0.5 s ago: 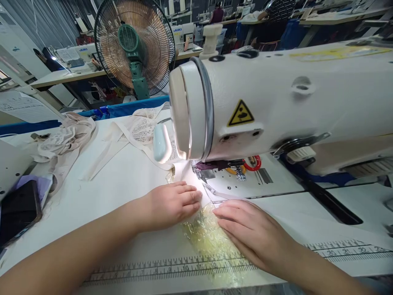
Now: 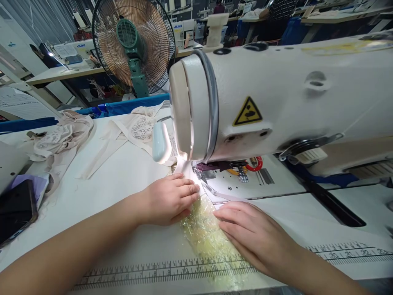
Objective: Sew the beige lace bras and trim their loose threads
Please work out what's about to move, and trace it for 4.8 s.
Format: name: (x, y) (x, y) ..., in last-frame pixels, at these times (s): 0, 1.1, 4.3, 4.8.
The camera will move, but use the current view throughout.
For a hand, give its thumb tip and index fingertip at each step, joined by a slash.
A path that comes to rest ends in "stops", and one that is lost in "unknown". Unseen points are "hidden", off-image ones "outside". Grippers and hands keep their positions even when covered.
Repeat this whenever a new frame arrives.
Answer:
left hand: (192, 211)/(199, 201) (185, 188)/(191, 177) (112, 280)/(120, 246) outside
right hand: (230, 226)/(217, 229) (231, 228)/(218, 230) outside outside

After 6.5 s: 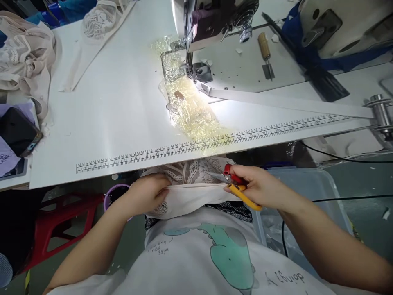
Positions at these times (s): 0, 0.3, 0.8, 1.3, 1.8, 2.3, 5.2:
scissors with yellow and red handles: (236, 185) (244, 184) (248, 176) (250, 191) (246, 191) (258, 185) hidden
beige lace bra: (193, 197) (210, 193) (214, 194) (208, 191) (207, 192) (211, 188) (197, 200)
left hand: (168, 191)/(169, 195) (198, 193)/(201, 184) (224, 184)/(221, 183) (224, 173)/(212, 179) (222, 172)/(211, 177) (216, 172)/(213, 178) (180, 196)/(180, 196)
right hand: (225, 187)/(245, 184) (228, 185)/(240, 186) (231, 184)/(234, 177) (274, 215)/(245, 203) (263, 215)/(244, 204) (251, 203)/(256, 194) unknown

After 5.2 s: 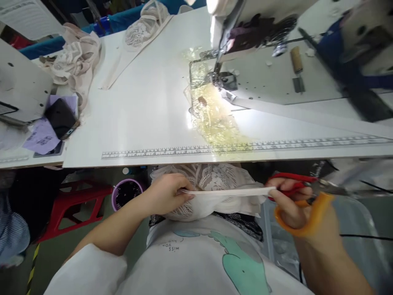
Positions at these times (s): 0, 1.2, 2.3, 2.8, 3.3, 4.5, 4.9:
scissors with yellow and red handles: hidden (224, 206) (238, 212) (237, 215) (240, 216) (234, 216) (241, 196)
beige lace bra: (209, 202) (206, 208) (186, 209) (186, 211) (188, 209) (176, 211) (200, 205)
left hand: (192, 195)/(192, 196) (198, 201)/(198, 206) (172, 196)/(169, 181) (176, 197)/(171, 191) (178, 191)/(174, 189) (163, 186)/(159, 191) (191, 185)/(179, 198)

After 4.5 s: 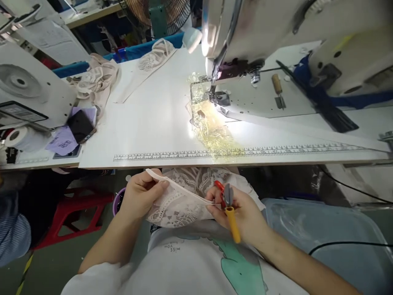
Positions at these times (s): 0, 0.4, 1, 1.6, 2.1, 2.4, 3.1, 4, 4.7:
scissors with yellow and red handles: (228, 210) (236, 194) (216, 173) (235, 173) (232, 178) (231, 179) (231, 179) (208, 182) (225, 217)
beige lace bra: (178, 205) (199, 201) (190, 201) (194, 201) (192, 200) (192, 200) (191, 201) (186, 198) (176, 200)
left hand: (167, 182)/(163, 186) (191, 180)/(181, 191) (193, 179)/(182, 184) (190, 178)/(181, 183) (193, 182)/(184, 185) (194, 181)/(185, 184) (195, 182)/(181, 185) (191, 177)/(185, 179) (147, 183)/(145, 184)
right hand: (207, 208)/(221, 206) (217, 196)/(225, 194) (194, 179)/(206, 179) (228, 188)/(244, 176) (227, 196)/(243, 180) (229, 197)/(245, 183) (215, 193)/(217, 180) (193, 187)/(198, 184) (229, 202)/(225, 214)

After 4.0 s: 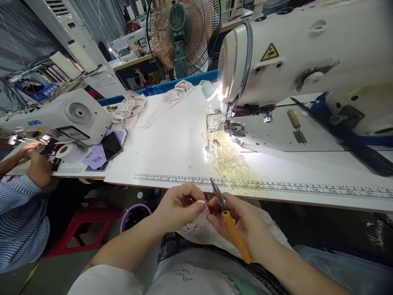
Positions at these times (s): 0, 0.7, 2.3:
scissors with yellow and red handles: (225, 213) (246, 259) (288, 242)
beige lace bra: (203, 227) (191, 228) (213, 235)
left hand: (209, 206)/(202, 207) (166, 204)/(164, 205) (180, 188)/(183, 191)
right hand: (210, 216)/(215, 214) (250, 241)/(245, 255) (269, 235)/(275, 233)

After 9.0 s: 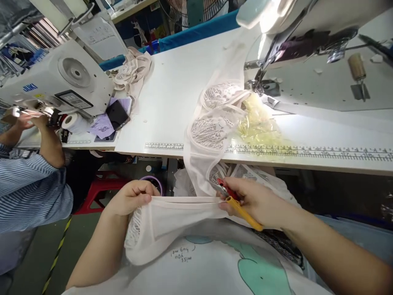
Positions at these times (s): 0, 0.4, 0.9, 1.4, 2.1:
scissors with yellow and red handles: (232, 201) (228, 195) (227, 177) (215, 181) (217, 181)
beige lace bra: (169, 223) (214, 206) (226, 203) (220, 208) (224, 210)
left hand: (153, 194)/(147, 202) (206, 205)/(213, 198) (212, 200)/(205, 201) (209, 199)/(201, 199) (216, 198)/(214, 199)
right hand: (218, 207)/(232, 202) (235, 199)/(239, 198) (227, 192)/(240, 183) (219, 191)/(232, 183) (221, 190)/(234, 183)

